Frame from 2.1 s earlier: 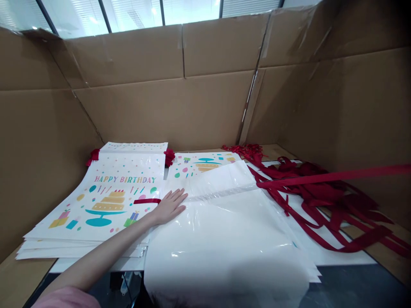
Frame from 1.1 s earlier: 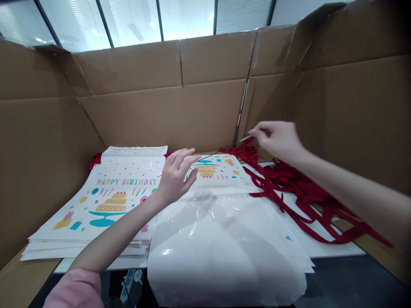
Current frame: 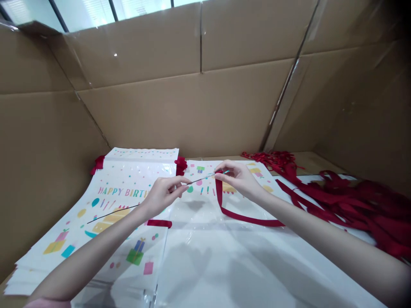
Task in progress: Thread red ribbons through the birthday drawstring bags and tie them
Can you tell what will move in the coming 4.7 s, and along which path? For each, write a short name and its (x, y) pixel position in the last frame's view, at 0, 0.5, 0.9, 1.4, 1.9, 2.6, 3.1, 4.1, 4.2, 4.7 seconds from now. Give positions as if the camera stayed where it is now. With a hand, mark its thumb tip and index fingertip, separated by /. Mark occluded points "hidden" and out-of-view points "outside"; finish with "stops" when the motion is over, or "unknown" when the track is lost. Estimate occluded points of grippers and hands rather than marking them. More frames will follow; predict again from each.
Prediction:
white birthday drawstring bag: (247, 265) (247, 265) (247, 265) (242, 279) (247, 283) (339, 288) outside outside outside (316, 291)
red ribbon: (234, 216) (243, 244) (264, 256) (260, 258) (253, 262) (227, 223) (164, 281) (142, 290) (143, 292) (161, 262)
thin black threading wire: (146, 203) (132, 246) (141, 244) (112, 253) (100, 262) (35, 301) (42, 306) outside outside outside
left hand: (188, 186)/(191, 186) (216, 202)/(217, 200) (250, 211)/(242, 215) (214, 190)/(209, 191) (202, 198)/(201, 198) (147, 207)/(151, 207) (93, 229)/(105, 223) (166, 228)/(166, 226) (164, 228)/(164, 226) (140, 192)/(143, 192)
right hand: (214, 174)/(216, 175) (215, 206)/(218, 193) (249, 223)/(249, 198) (304, 261)/(331, 274) (304, 258)/(328, 266) (386, 165)/(397, 170) (199, 187)/(205, 172) outside/(208, 303) outside/(204, 291) outside/(204, 297)

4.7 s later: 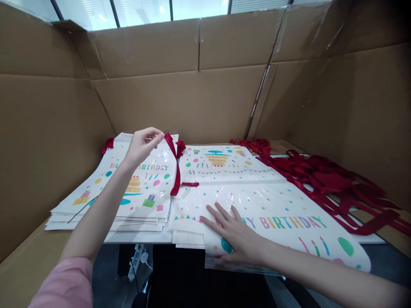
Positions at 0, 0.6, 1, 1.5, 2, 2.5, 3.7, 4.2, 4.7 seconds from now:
white birthday drawstring bag: (276, 222) (257, 211) (251, 208) (251, 207) (250, 207) (250, 207) (251, 208) (255, 208) (259, 211)
red ribbon: (177, 180) (173, 155) (170, 160) (170, 160) (171, 160) (171, 160) (171, 161) (177, 168) (192, 182)
thin black threading wire: (106, 189) (122, 160) (130, 146) (131, 146) (131, 146) (131, 146) (132, 146) (140, 143) (163, 157)
left hand: (165, 135)/(165, 139) (162, 118)/(163, 122) (166, 125)/(165, 130) (167, 126)/(167, 129) (167, 126)/(167, 129) (167, 126)/(167, 129) (169, 127)/(168, 132) (183, 146)/(181, 152) (197, 180)/(195, 182)
right hand: (224, 266)/(201, 218) (191, 177)/(187, 178) (189, 190)/(185, 183) (186, 184)/(185, 181) (187, 183)/(185, 181) (187, 184)/(185, 180) (186, 184)/(184, 180) (199, 188)/(201, 186) (203, 186)/(203, 189)

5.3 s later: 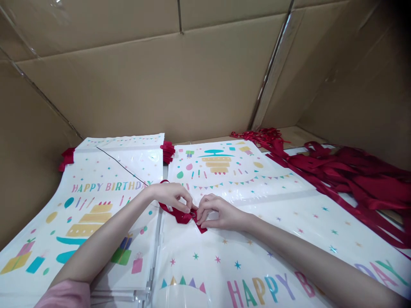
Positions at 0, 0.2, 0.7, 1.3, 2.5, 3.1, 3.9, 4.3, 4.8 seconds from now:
thin black threading wire: (140, 180) (141, 180) (138, 180) (129, 183) (138, 194) (137, 201) (128, 204) (136, 202) (133, 207)
left hand: (188, 212)/(187, 215) (189, 212)/(187, 216) (189, 208)/(187, 211) (192, 208)/(184, 211) (183, 209)/(183, 207) (186, 208)/(188, 208) (180, 208)/(177, 211) (182, 208)/(183, 209) (175, 206)/(176, 211)
right hand: (199, 228)/(199, 223) (201, 229)/(197, 220) (201, 229)/(195, 218) (202, 229)/(194, 207) (202, 227)/(194, 215) (202, 228)/(192, 215) stops

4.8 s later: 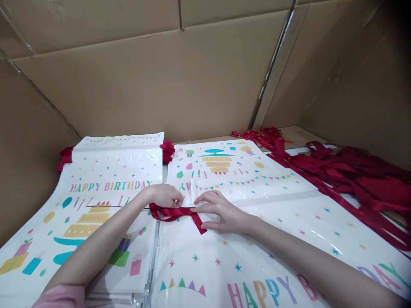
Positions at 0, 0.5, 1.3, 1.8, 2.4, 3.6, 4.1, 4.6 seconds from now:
white birthday drawstring bag: (292, 268) (293, 268) (314, 283) (319, 283) (316, 281) (310, 280) (307, 276) (307, 275)
red ribbon: (175, 213) (176, 216) (173, 214) (175, 213) (170, 210) (166, 212) (173, 210) (186, 211)
thin black threading wire: (132, 207) (138, 205) (166, 208) (172, 203) (160, 209) (151, 205) (168, 205) hidden
left hand: (174, 206)/(175, 211) (188, 206)/(186, 210) (152, 206)/(144, 208) (160, 205)/(158, 199) (145, 210)/(144, 205) (135, 208)/(132, 203) (144, 204)/(142, 206) (182, 204)/(183, 206)
right hand: (201, 228)/(190, 213) (202, 228)/(190, 214) (202, 230)/(192, 215) (202, 231)/(192, 215) (202, 231)/(192, 216) (203, 231)/(194, 205) stops

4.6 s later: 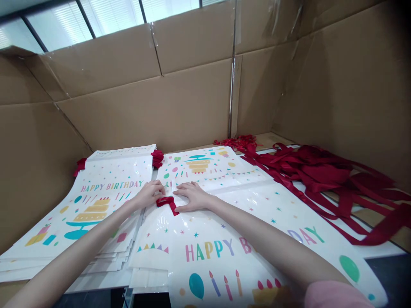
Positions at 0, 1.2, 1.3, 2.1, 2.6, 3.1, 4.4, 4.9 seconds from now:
white birthday drawstring bag: (254, 242) (251, 242) (251, 243) (251, 242) (252, 242) (252, 242) (253, 242) (245, 245)
left hand: (163, 194)/(164, 197) (167, 196)/(168, 198) (168, 196)/(168, 198) (169, 196)/(170, 198) (170, 197)/(171, 197) (170, 197)/(171, 198) (166, 196)/(167, 198) (166, 218)/(174, 213)

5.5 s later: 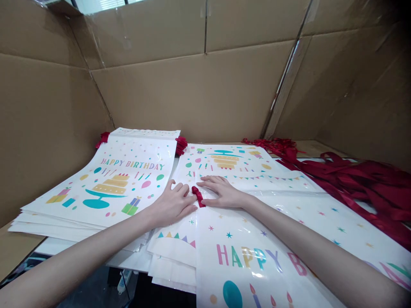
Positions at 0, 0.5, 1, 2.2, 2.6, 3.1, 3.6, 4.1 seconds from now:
left hand: (196, 206)/(195, 202) (196, 206)/(193, 200) (197, 204)/(192, 200) (192, 203)/(201, 199) (191, 194)/(199, 188) (192, 184)/(194, 180) (196, 186)/(194, 179) (197, 187)/(197, 179)

